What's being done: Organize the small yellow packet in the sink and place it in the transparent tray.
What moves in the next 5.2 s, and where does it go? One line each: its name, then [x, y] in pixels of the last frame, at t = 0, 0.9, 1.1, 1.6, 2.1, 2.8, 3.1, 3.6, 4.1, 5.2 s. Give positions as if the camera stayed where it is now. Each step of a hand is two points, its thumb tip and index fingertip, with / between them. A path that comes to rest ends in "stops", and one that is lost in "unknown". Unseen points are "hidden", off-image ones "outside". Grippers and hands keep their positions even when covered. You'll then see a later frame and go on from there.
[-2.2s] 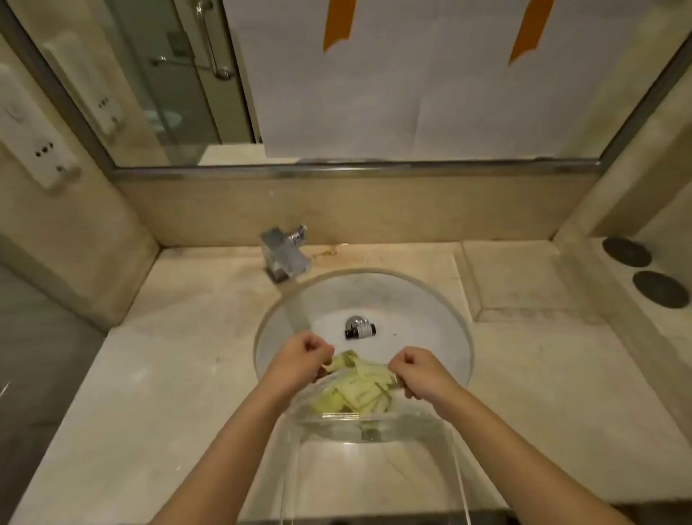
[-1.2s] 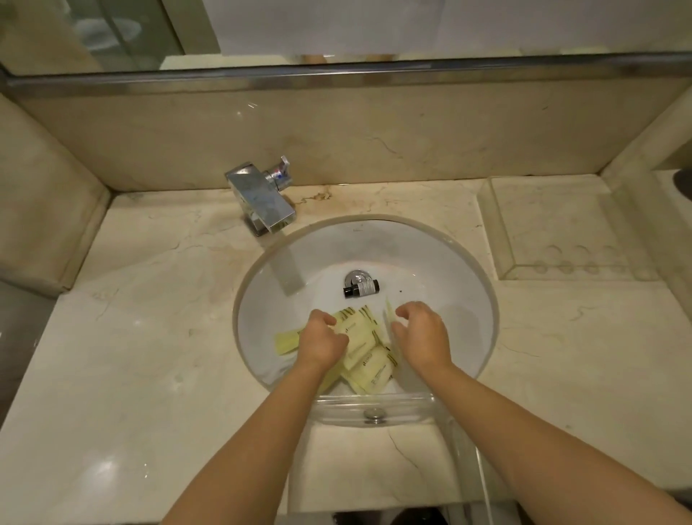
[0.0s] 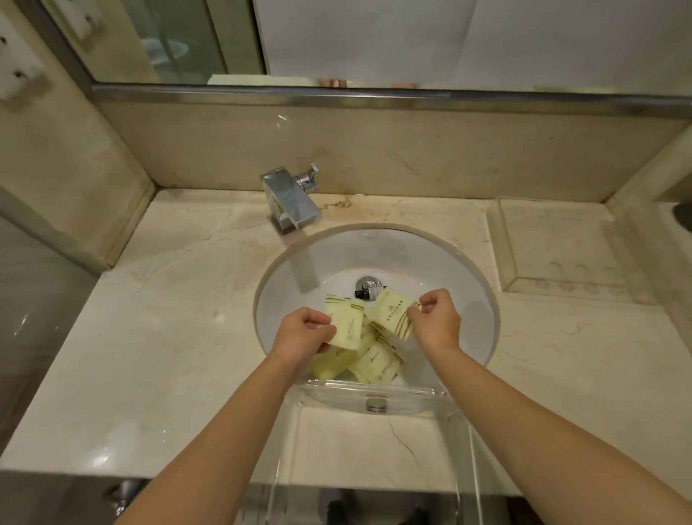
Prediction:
small square yellow packet: [345, 323] [348, 342] [346, 338] [357, 365] [355, 396] [345, 413] [343, 446] [329, 491] [333, 497] [332, 501]
small square yellow packet: [394, 313] [386, 350] [391, 358] [403, 376] [411, 400] [405, 418] [414, 454] [406, 499] [409, 505] [415, 508]
left hand: [330, 332]/[328, 324] [363, 384]/[371, 356] [348, 372]/[362, 355] [356, 411]/[345, 391] [344, 398]/[352, 359] [343, 395]/[343, 377] [327, 412]/[329, 418] [321, 476]/[329, 459] [326, 493]/[337, 457] [338, 359]/[337, 364]
right hand: [415, 310]/[419, 300] [376, 359]/[381, 351] [382, 369]/[379, 349] [401, 393]/[406, 348] [406, 400]/[417, 361] [419, 420]/[426, 373] [420, 449]/[424, 437] [411, 489]/[407, 474] [410, 499]/[406, 471] [405, 369]/[406, 366]

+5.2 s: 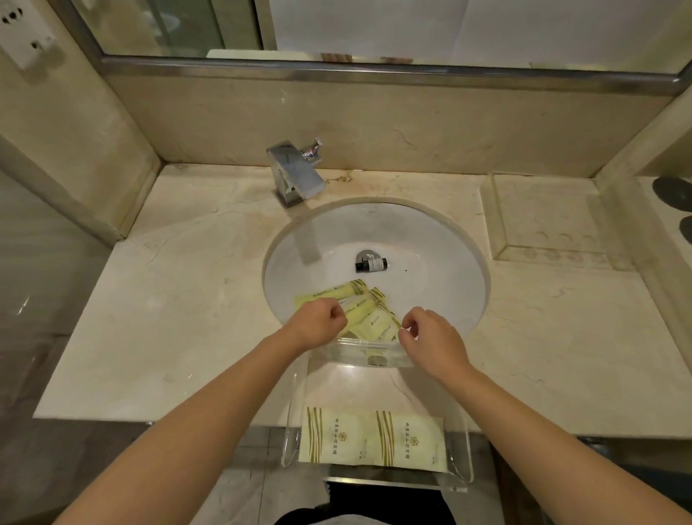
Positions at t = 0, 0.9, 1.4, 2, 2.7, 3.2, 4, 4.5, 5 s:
small square yellow packet: [376, 326] [374, 319] [380, 315] [372, 328] [337, 413] [337, 439] stops
small square yellow packet: hidden hidden [382, 297] [401, 288] [409, 406] [411, 437] stops
left hand: [342, 319]/[341, 324] [371, 310]/[376, 310] [369, 291]/[363, 279] [355, 317]/[358, 303] [322, 389]/[328, 382] [330, 420]/[331, 407] [343, 420]/[333, 405] [360, 320]/[354, 318] [344, 322]/[343, 314]
right hand: [403, 327]/[404, 325] [376, 322]/[367, 307] [383, 305]/[385, 293] [405, 294]/[416, 265] [405, 407]/[409, 396] [401, 428]/[400, 408] [403, 437]/[406, 420] [377, 340]/[383, 346] [381, 319]/[382, 324]

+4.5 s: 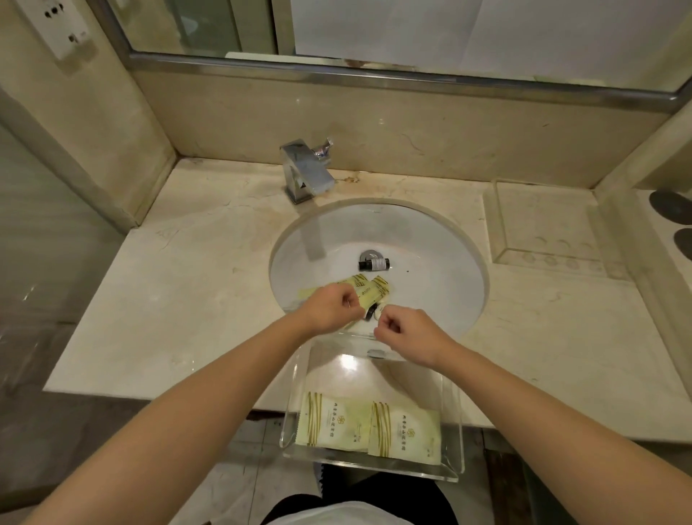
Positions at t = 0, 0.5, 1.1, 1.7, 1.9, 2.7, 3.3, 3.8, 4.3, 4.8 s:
long yellow packet: [370, 294] [363, 292] [365, 285] [364, 295] [355, 280] [375, 296] [382, 333] [368, 383] [364, 388] [364, 388]
long yellow packet: [337, 285] [337, 285] [365, 284] [364, 293] [353, 279] [376, 291] [401, 303] [372, 360] [366, 366] [358, 362]
left hand: [362, 312]/[356, 310] [346, 315]/[345, 308] [350, 327]/[355, 327] [356, 294]/[356, 294] [374, 284]/[365, 297] [338, 265]/[346, 258] [333, 309]/[344, 308] [321, 354]/[324, 362] [315, 356]/[328, 344] [321, 354]/[322, 348]
right hand: [378, 331]/[383, 337] [382, 314]/[383, 318] [349, 313]/[353, 306] [365, 312]/[374, 293] [367, 311]/[363, 294] [397, 319]/[390, 292] [425, 324]/[439, 322] [406, 370]/[415, 366] [393, 378]/[401, 367] [381, 383]/[382, 363]

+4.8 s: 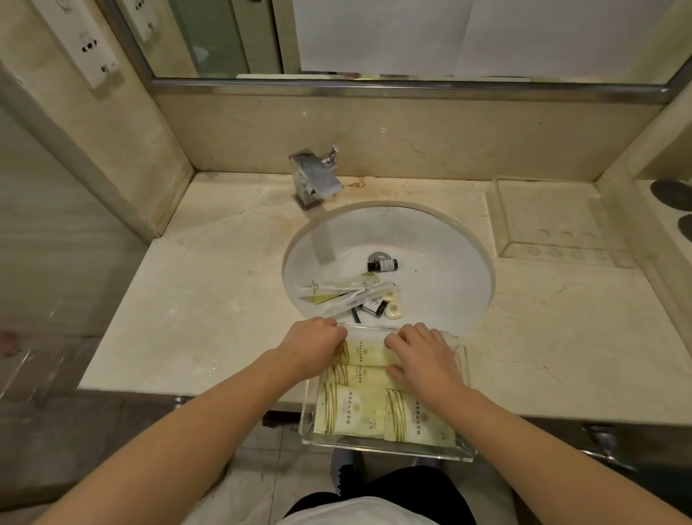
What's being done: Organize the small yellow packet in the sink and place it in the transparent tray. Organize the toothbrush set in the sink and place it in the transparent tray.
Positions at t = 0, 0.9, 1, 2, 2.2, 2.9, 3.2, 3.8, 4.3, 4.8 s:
long yellow packet: [333, 292] [333, 292] [333, 292] [350, 277] [350, 286] [358, 290] [359, 288] [347, 281] [356, 270] [384, 301]
toothbrush set in clear wrapper: [357, 299] [358, 295] [359, 295] [373, 299] [375, 300] [376, 300] [379, 299] [392, 295] [397, 291] [397, 291]
left hand: [335, 347]/[335, 342] [330, 302]/[326, 310] [331, 308]/[321, 315] [327, 291]/[324, 281] [333, 292]/[331, 289] [346, 303]/[338, 302] [347, 303]/[347, 304] [343, 285]/[344, 289] [367, 306]/[358, 294] [355, 264]/[342, 260]
right hand: [393, 373]/[394, 353] [400, 305]/[396, 308] [395, 303]/[391, 307] [379, 300]/[377, 303] [379, 301]/[378, 304] [353, 308]/[351, 307] [361, 310]/[358, 304] [386, 288]/[390, 288] [358, 278]/[350, 287] [374, 304]/[375, 297]

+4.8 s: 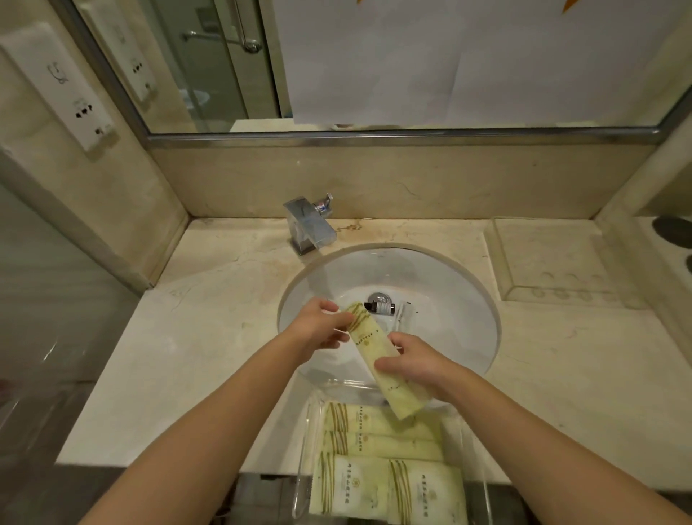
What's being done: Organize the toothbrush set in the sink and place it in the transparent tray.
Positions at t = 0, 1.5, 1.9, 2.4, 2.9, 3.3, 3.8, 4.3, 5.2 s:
long yellow packet: [384, 360] [372, 411] [370, 408] [369, 407] [363, 412] [364, 409] [366, 409] [369, 417] [368, 416]
left hand: [352, 318]/[338, 312] [332, 390]/[331, 383] [327, 386]/[324, 390] [331, 382]/[316, 381] [339, 393]/[312, 380] [340, 413]/[311, 385] [345, 402]/[311, 383] [340, 413]/[310, 386] [341, 419]/[320, 390]
right hand: [373, 363]/[375, 354] [391, 398]/[388, 402] [402, 430]/[395, 411] [382, 450]/[390, 428] [374, 450]/[374, 427] [376, 452]/[378, 428] [387, 421]/[390, 407] [412, 426]/[418, 423] [408, 420]/[414, 425]

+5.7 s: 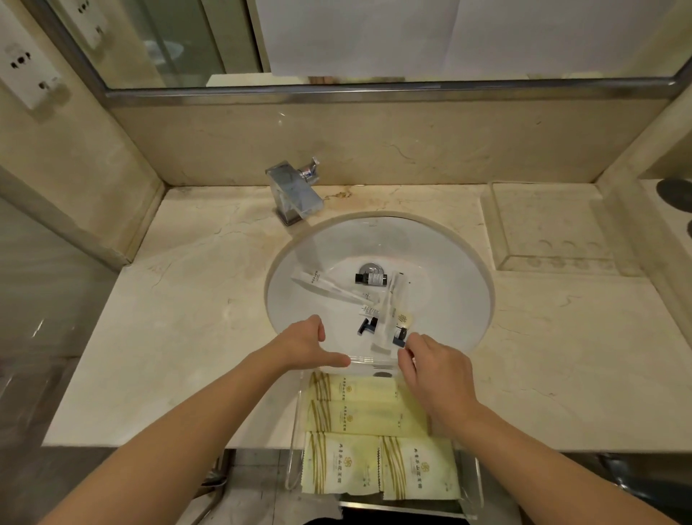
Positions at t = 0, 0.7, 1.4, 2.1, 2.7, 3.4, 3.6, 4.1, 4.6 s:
toothbrush set in clear wrapper: [388, 312] [391, 301] [397, 294] [384, 279] [379, 305] [380, 390] [384, 393] stops
toothbrush set in clear wrapper: [334, 289] [340, 284] [341, 288] [307, 292] [280, 308] [330, 346] [334, 350] [264, 373] [322, 366]
left hand: [349, 359]/[321, 339] [328, 276]/[317, 273] [320, 276]/[316, 274] [307, 262]/[311, 259] [331, 282]/[324, 285] [332, 374]/[319, 369] [340, 374]/[321, 363] [342, 370]/[323, 350] [393, 379]/[377, 337]
right hand: [407, 348]/[414, 362] [376, 342]/[377, 322] [392, 310]/[404, 306] [410, 303]/[400, 298] [415, 310]/[409, 319] [454, 384]/[460, 385] [455, 386]/[461, 389] [448, 371]/[461, 377] [398, 348]/[388, 345]

